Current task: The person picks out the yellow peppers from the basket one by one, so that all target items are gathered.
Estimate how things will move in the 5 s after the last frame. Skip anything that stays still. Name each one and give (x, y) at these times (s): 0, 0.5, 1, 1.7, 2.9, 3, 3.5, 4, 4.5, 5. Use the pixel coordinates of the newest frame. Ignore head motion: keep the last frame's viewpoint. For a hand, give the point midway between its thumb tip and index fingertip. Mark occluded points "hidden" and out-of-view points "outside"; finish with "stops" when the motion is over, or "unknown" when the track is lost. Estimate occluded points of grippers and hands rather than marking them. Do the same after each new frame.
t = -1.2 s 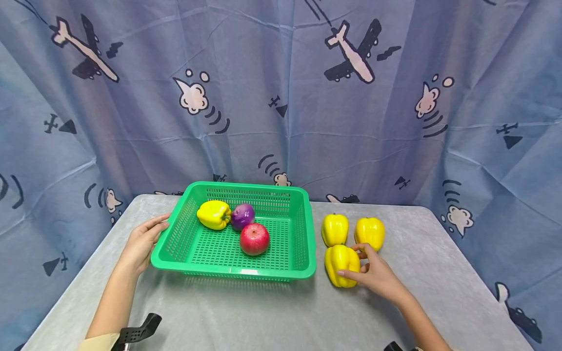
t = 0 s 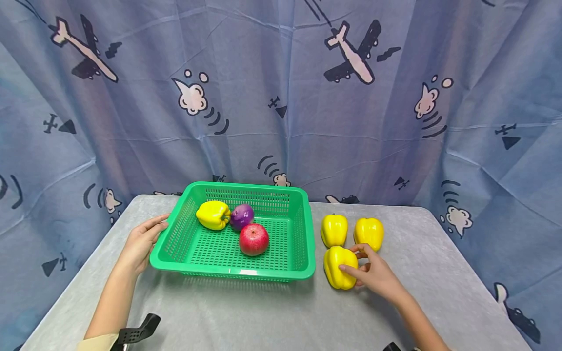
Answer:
right hand: (354, 258) (353, 258) (354, 256) (358, 251) (356, 236) (355, 235) (343, 225) (331, 216) (315, 209) (298, 203)

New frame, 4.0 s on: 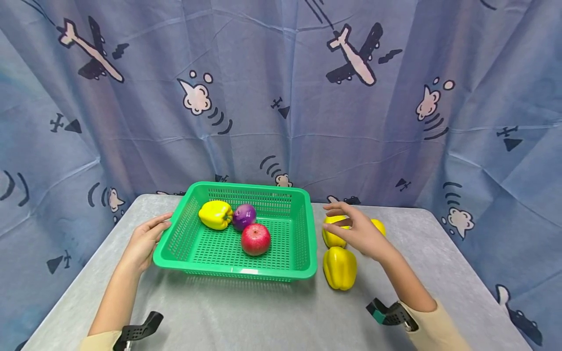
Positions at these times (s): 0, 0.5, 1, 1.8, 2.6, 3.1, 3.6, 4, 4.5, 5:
right hand: (333, 216) (317, 209) (300, 203) (274, 197) (255, 202) (246, 201) (239, 202) (235, 201) (233, 200) (227, 201)

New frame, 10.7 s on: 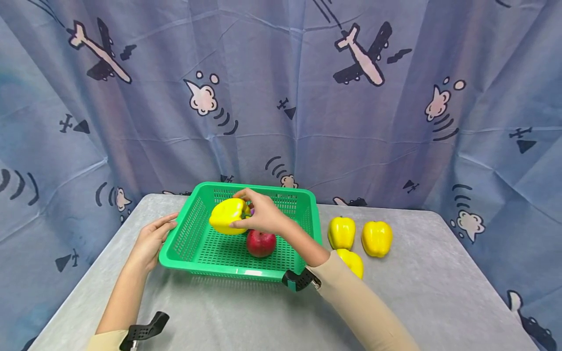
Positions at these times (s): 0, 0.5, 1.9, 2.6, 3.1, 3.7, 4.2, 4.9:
yellow bell pepper: (230, 215) (235, 219) (261, 229) (278, 235) (291, 237) (306, 244) (317, 250) (331, 253)
right hand: (242, 211) (247, 214) (274, 221) (289, 225) (303, 226) (320, 235) (330, 241) (349, 246)

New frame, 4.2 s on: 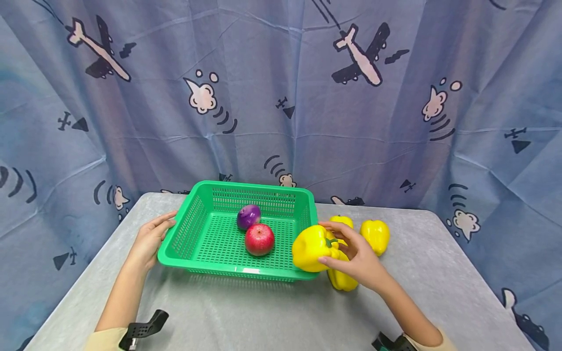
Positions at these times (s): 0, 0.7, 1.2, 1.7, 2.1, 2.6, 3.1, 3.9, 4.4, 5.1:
yellow bell pepper: (315, 248) (329, 251) (341, 253) (351, 255) (363, 254) (374, 253) (379, 255) (382, 260) (383, 266) (383, 274)
right hand: (328, 239) (347, 244) (356, 244) (367, 245) (378, 244) (387, 242) (391, 241) (392, 245) (392, 250) (392, 258)

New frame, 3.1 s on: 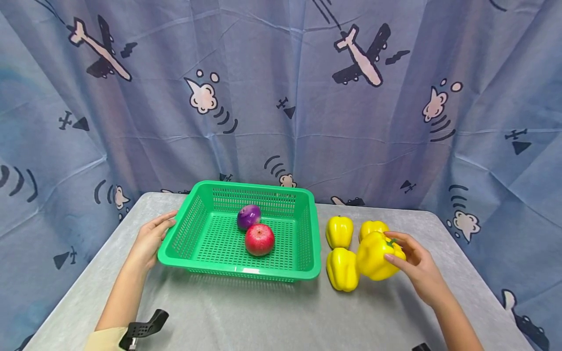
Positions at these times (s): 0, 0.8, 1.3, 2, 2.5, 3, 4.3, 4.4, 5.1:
yellow bell pepper: (379, 255) (382, 261) (383, 267) (383, 275) stops
right hand: (392, 242) (392, 246) (392, 251) (392, 259) (392, 257) (393, 258) (397, 259) (397, 259) (402, 256)

